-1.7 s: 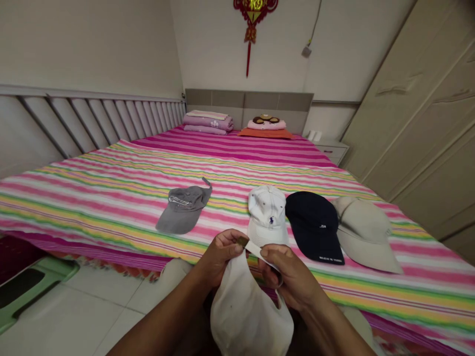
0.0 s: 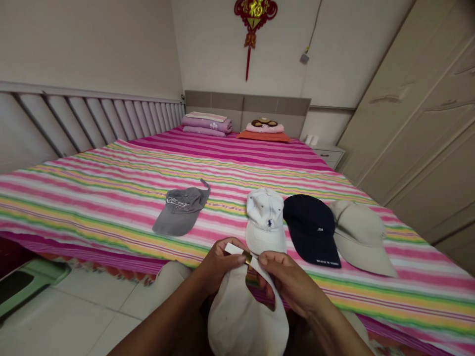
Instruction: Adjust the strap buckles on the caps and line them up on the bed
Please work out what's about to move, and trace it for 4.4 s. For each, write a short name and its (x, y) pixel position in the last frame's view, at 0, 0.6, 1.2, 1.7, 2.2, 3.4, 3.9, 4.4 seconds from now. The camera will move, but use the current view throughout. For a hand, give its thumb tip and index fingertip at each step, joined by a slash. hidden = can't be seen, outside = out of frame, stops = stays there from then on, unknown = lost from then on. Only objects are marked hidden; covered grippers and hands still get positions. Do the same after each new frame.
white CK baseball cap: (246, 314) (246, 316) (246, 322) (245, 321) (246, 307) (245, 297) (250, 295) (261, 283)
left hand: (245, 260)/(244, 252) (249, 265)/(247, 255) (247, 259)/(253, 257) (249, 262)/(245, 265) (235, 245)/(232, 248) (209, 243)/(219, 254) (217, 244)/(229, 246) unknown
right hand: (258, 256)/(261, 275) (253, 261)/(261, 268) (255, 264)/(262, 271) (256, 260)/(261, 271) (271, 266)/(269, 270) (273, 255)/(266, 246) (276, 253)/(269, 244) (296, 226)/(291, 224)

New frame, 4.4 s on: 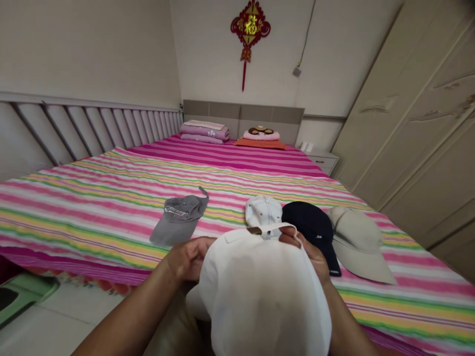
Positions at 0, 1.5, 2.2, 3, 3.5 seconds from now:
white CK baseball cap: (263, 296) (235, 273) (212, 221) (224, 223) (226, 223)
right hand: (295, 236)/(291, 234) (267, 236)/(250, 239) (266, 266)/(265, 277) (271, 263)/(271, 273) (272, 264)/(272, 273)

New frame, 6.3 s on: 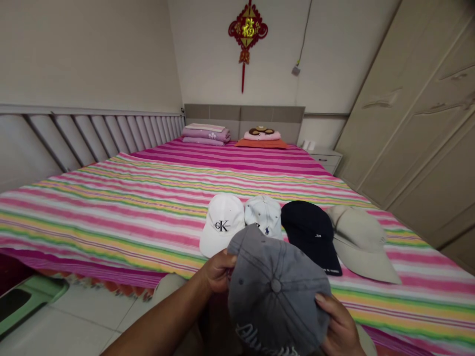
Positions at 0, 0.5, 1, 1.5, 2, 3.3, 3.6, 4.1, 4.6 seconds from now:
gray embroidered baseball cap: (277, 294) (280, 294) (286, 313) (278, 326) (271, 331) (265, 330) (265, 333) (262, 335) (259, 335)
left hand: (236, 263)/(254, 250) (236, 238)/(259, 248) (245, 253)/(255, 246) (258, 261)/(261, 265) (263, 267)/(264, 267) (262, 272)/(261, 268) (263, 273)/(261, 270) (264, 282)/(257, 272) (264, 273)/(258, 275)

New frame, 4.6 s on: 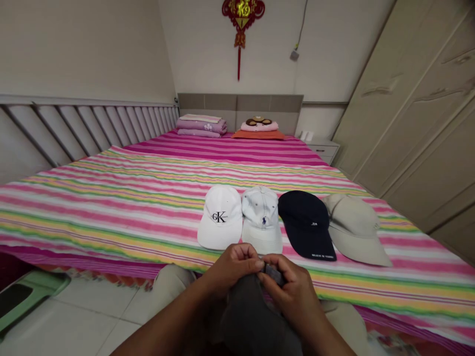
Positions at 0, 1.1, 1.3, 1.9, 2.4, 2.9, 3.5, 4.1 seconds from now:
gray embroidered baseball cap: (256, 318) (260, 313) (261, 312) (266, 317) (264, 314) (261, 315) (264, 317) (264, 325)
left hand: (260, 260)/(255, 263) (248, 269)/(245, 266) (250, 269)/(248, 266) (267, 274)/(266, 271) (262, 269)/(262, 272) (264, 272)/(260, 274) (262, 272)/(259, 272) (262, 276)/(260, 275)
right hand: (263, 273)/(260, 266) (268, 274)/(253, 255) (265, 272)/(253, 258) (268, 259)/(266, 262) (272, 255)/(269, 263) (274, 253)/(274, 263) (264, 263)/(275, 272) (265, 275)/(275, 279)

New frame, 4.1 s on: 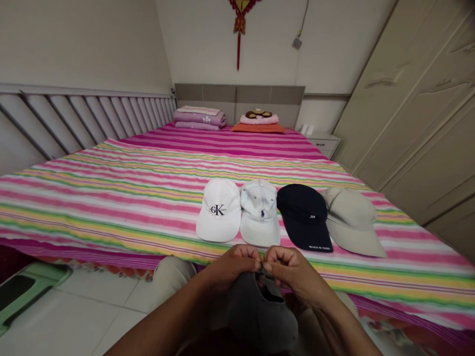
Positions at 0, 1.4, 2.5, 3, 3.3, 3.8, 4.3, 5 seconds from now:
left hand: (260, 267)/(258, 266) (260, 266)/(256, 260) (262, 268)/(259, 262) (260, 265)/(255, 261) (261, 268)/(257, 262) (265, 271)/(260, 264) (259, 264)/(248, 255) (256, 262)/(247, 255)
right hand: (262, 265)/(272, 269) (268, 255)/(267, 259) (271, 267)/(270, 268) (268, 257)/(266, 261) (266, 265)/(268, 266) (264, 264)/(269, 267) (255, 275)/(253, 262) (257, 269)/(251, 260)

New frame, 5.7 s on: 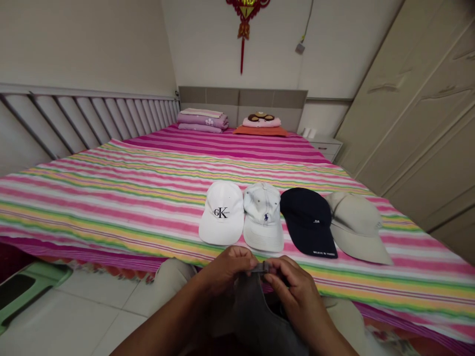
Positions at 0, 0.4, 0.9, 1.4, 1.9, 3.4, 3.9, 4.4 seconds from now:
gray embroidered baseball cap: (263, 316) (262, 314) (263, 317) (265, 315) (261, 308) (189, 286) (192, 283) (174, 264)
left hand: (258, 262)/(250, 270) (257, 260)/(247, 266) (259, 269)/(251, 271) (251, 254)/(254, 257) (247, 243)/(248, 251) (179, 239)/(187, 236) (160, 288)/(171, 279) (137, 289)/(146, 267)
right hand: (268, 273)/(263, 272) (270, 270)/(265, 268) (265, 275)/(261, 270) (265, 272)/(265, 270) (271, 260)/(268, 271) (206, 235)/(209, 250) (199, 231)/(198, 240) (191, 202)/(190, 204)

